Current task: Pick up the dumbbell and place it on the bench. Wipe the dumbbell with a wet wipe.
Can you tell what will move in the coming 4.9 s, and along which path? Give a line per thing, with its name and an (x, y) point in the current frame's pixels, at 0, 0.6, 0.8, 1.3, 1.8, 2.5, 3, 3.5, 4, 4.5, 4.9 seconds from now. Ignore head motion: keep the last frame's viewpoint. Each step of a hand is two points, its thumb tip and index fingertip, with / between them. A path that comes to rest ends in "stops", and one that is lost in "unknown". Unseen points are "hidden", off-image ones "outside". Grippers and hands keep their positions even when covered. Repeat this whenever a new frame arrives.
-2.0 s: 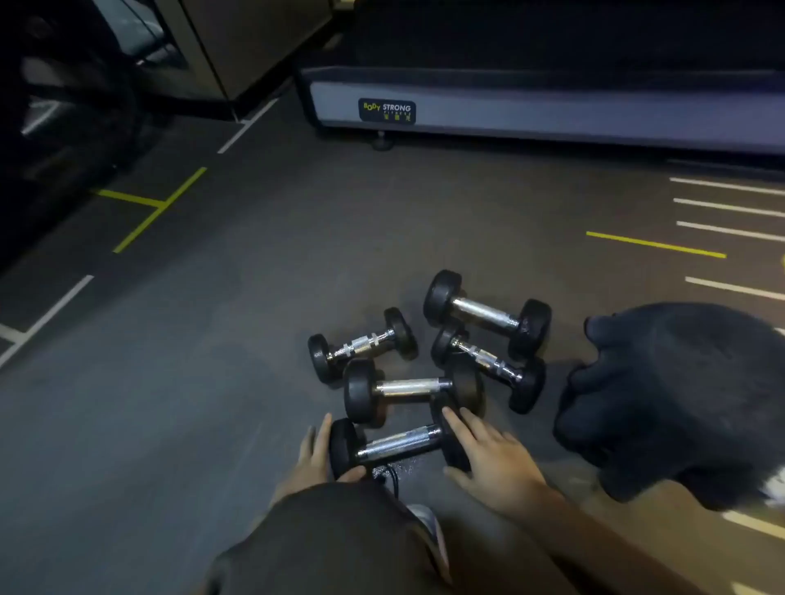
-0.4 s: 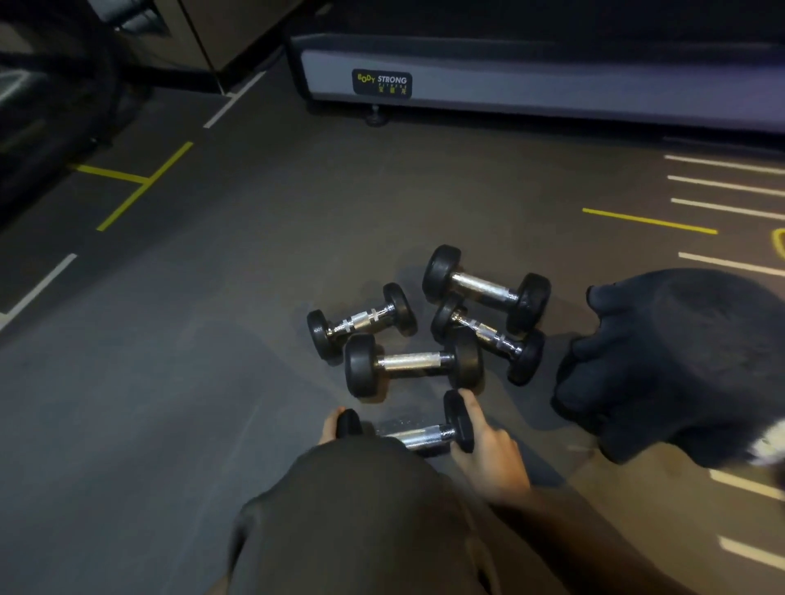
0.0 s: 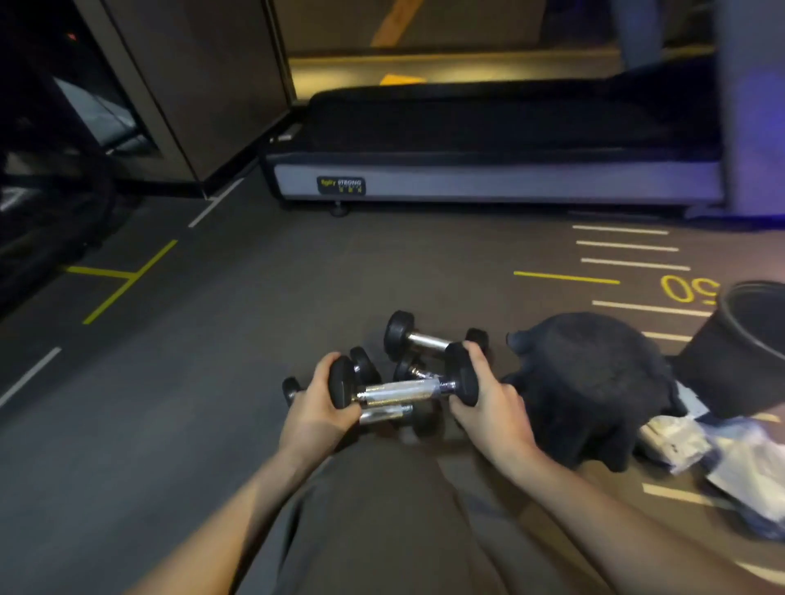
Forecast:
black dumbbell with chrome handle: (402, 390) (605, 278) (655, 297) (638, 321) (641, 325) (629, 332) (622, 330) (621, 330) (627, 329) stops
white wet wipe: hidden outside outside outside outside outside outside outside outside outside (766, 262)
left hand: (358, 407)/(340, 353) (547, 267)/(542, 200) (594, 286)/(593, 225) (580, 312)/(582, 261) (594, 268)/(577, 273) (584, 275)/(586, 278) (579, 271)/(585, 272) (578, 269)/(585, 271) (582, 269)/(588, 270) (584, 268)/(586, 272) (585, 277)/(586, 277)
right hand: (451, 397)/(466, 336) (669, 306)/(721, 243) (717, 326)/(778, 267) (691, 348)/(749, 300) (696, 350)/(746, 314) outside outside outside outside outside (782, 253)/outside

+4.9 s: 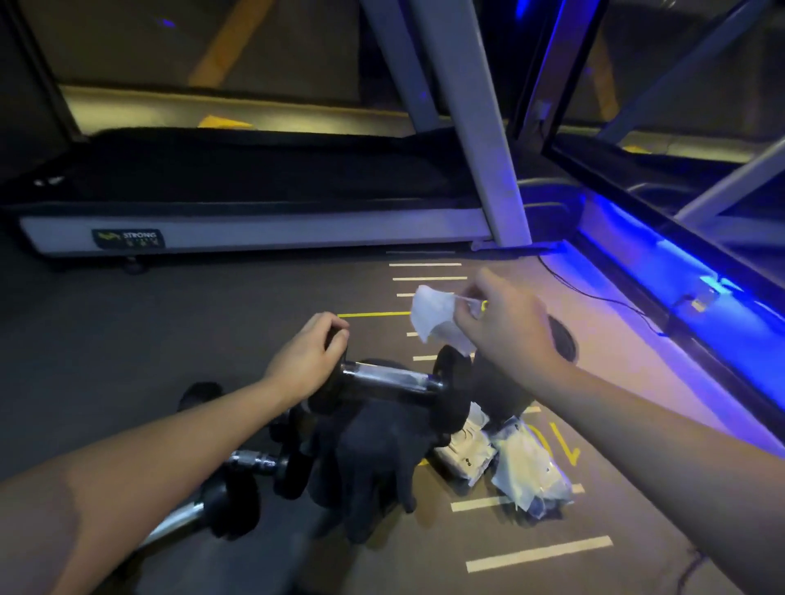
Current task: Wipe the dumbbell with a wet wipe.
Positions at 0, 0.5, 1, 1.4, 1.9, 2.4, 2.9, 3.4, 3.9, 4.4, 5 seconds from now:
white wet wipe: (439, 317) (354, 371) (357, 384) (361, 377) (346, 374) (407, 386) (409, 384) (404, 386) (369, 380) (350, 375) (387, 382)
right hand: (463, 302)/(465, 302) (388, 367)/(390, 364) (357, 373)/(385, 360) (357, 389)/(379, 370) (342, 386)/(359, 365) (412, 396)/(430, 371) (405, 387)/(413, 347) (408, 390)/(410, 365) (378, 380)/(378, 365) (351, 372)/(355, 354) (391, 383)/(387, 355)

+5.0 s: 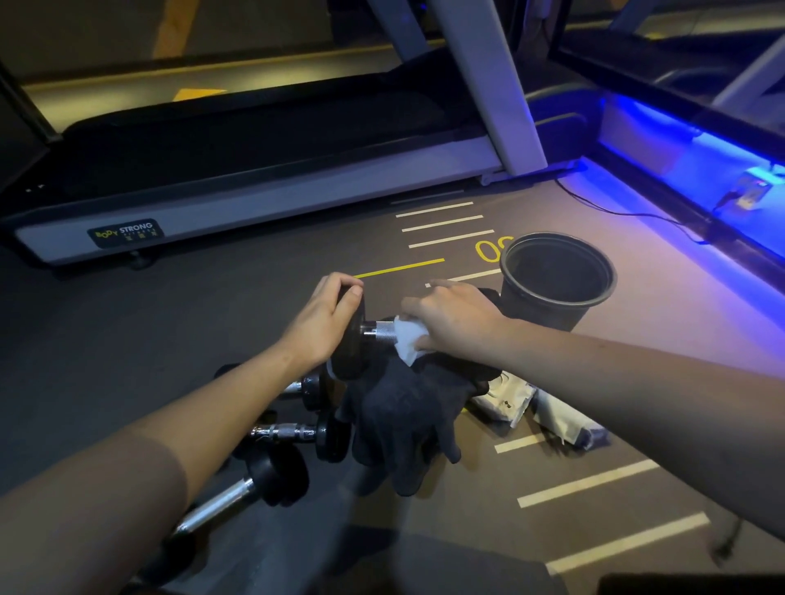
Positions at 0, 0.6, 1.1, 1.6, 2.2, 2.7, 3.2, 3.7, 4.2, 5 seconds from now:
black dumbbell with chrome handle: (410, 331) (408, 333) (409, 331) (410, 334) (408, 339) (411, 343) (412, 348) (414, 344) (411, 339) (409, 333)
white wet wipe: (411, 340) (427, 340) (390, 340) (408, 343) (432, 345) (409, 352) (388, 356) (402, 350) (433, 346) (398, 340)
left hand: (355, 287)/(363, 287) (353, 288)/(360, 288) (352, 290)/(360, 288) (354, 294)/(362, 291) (354, 303)/(359, 295) (351, 314)/(357, 302) (358, 325)/(359, 305) (359, 313)/(362, 299) (363, 299)/(364, 294) (357, 289)/(361, 291)
right hand: (416, 339)/(407, 310) (432, 344)/(427, 315) (391, 343)/(387, 315) (413, 344)/(399, 315) (428, 361)/(428, 323) (405, 356)/(404, 334) (373, 358)/(374, 333) (402, 354)/(397, 332) (438, 344)/(439, 315) (413, 340)/(407, 323)

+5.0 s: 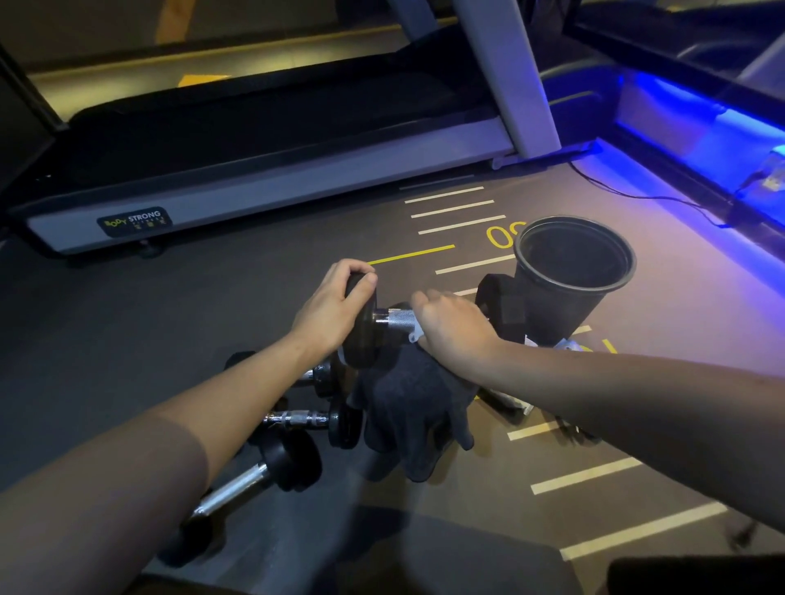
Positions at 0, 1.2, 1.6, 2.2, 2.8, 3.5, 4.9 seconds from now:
white wet wipe: (412, 326) (442, 327) (390, 324) (442, 324) (441, 324) (400, 326) (396, 323)
right hand: (427, 327)/(421, 309) (437, 332)/(457, 309) (384, 329)/(389, 309) (443, 339)/(449, 306) (438, 337)/(434, 304) (401, 334)/(412, 308) (396, 329)/(386, 303)

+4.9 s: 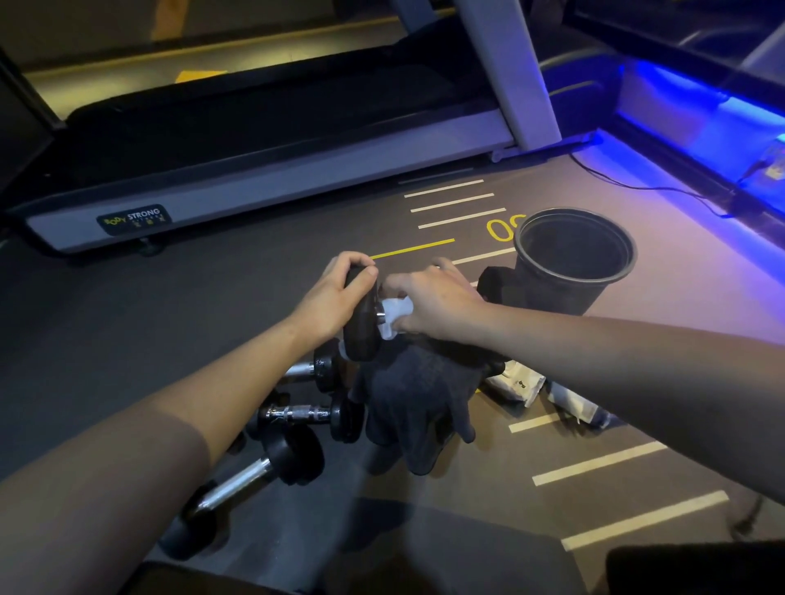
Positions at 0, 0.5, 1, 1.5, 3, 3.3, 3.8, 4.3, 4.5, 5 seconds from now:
white wet wipe: (395, 317) (442, 314) (444, 315) (412, 312) (397, 314) (406, 315) (426, 310) (488, 235) (506, 231) (505, 260)
right hand: (395, 322)/(385, 297) (449, 323)/(425, 294) (453, 327)/(439, 294) (410, 324)/(400, 288) (391, 318)/(375, 290) (404, 318)/(387, 287) (431, 293)/(418, 284) (492, 236)/(498, 228) (515, 234)/(522, 224) (505, 262)/(509, 261)

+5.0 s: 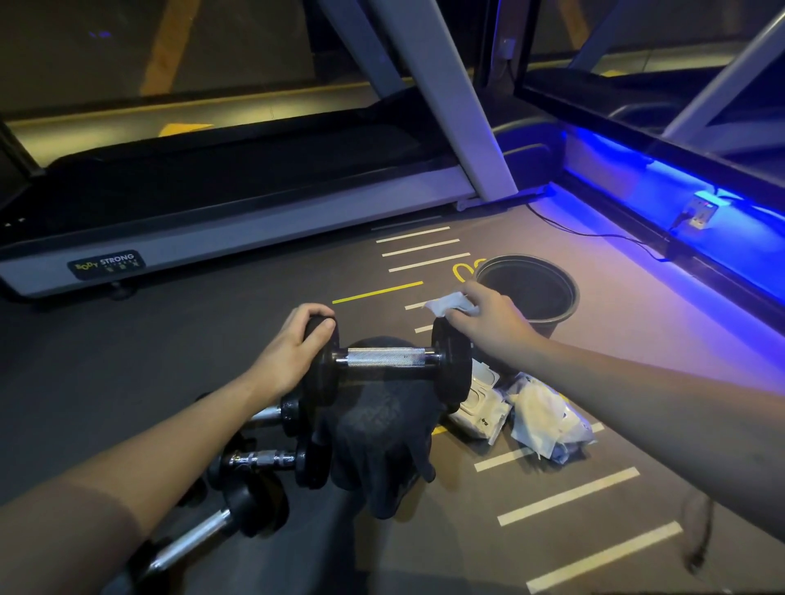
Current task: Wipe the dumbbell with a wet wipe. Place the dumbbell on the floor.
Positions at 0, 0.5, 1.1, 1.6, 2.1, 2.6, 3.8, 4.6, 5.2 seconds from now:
black dumbbell with chrome handle: (386, 358) (385, 360) (385, 363) (386, 364) (376, 341) (571, 313) (526, 482) (526, 479) (555, 486)
white wet wipe: (450, 305) (447, 313) (457, 313) (456, 315) (452, 283) (673, 256) (585, 457) (574, 462) (556, 407)
left hand: (330, 322)/(337, 317) (335, 323)/(332, 316) (334, 331)/(332, 333) (347, 366)/(340, 346) (327, 363)/(323, 328) (495, 337)/(485, 291) (493, 500)/(467, 448) (508, 490)/(473, 434) (574, 437)/(548, 375)
right hand: (451, 308)/(454, 306) (414, 362)/(437, 311) (421, 359)/(440, 308) (431, 370)/(438, 319) (433, 352)/(434, 287) (628, 334)/(639, 276) (571, 505)/(568, 452) (571, 478)/(571, 450) (554, 432)/(537, 383)

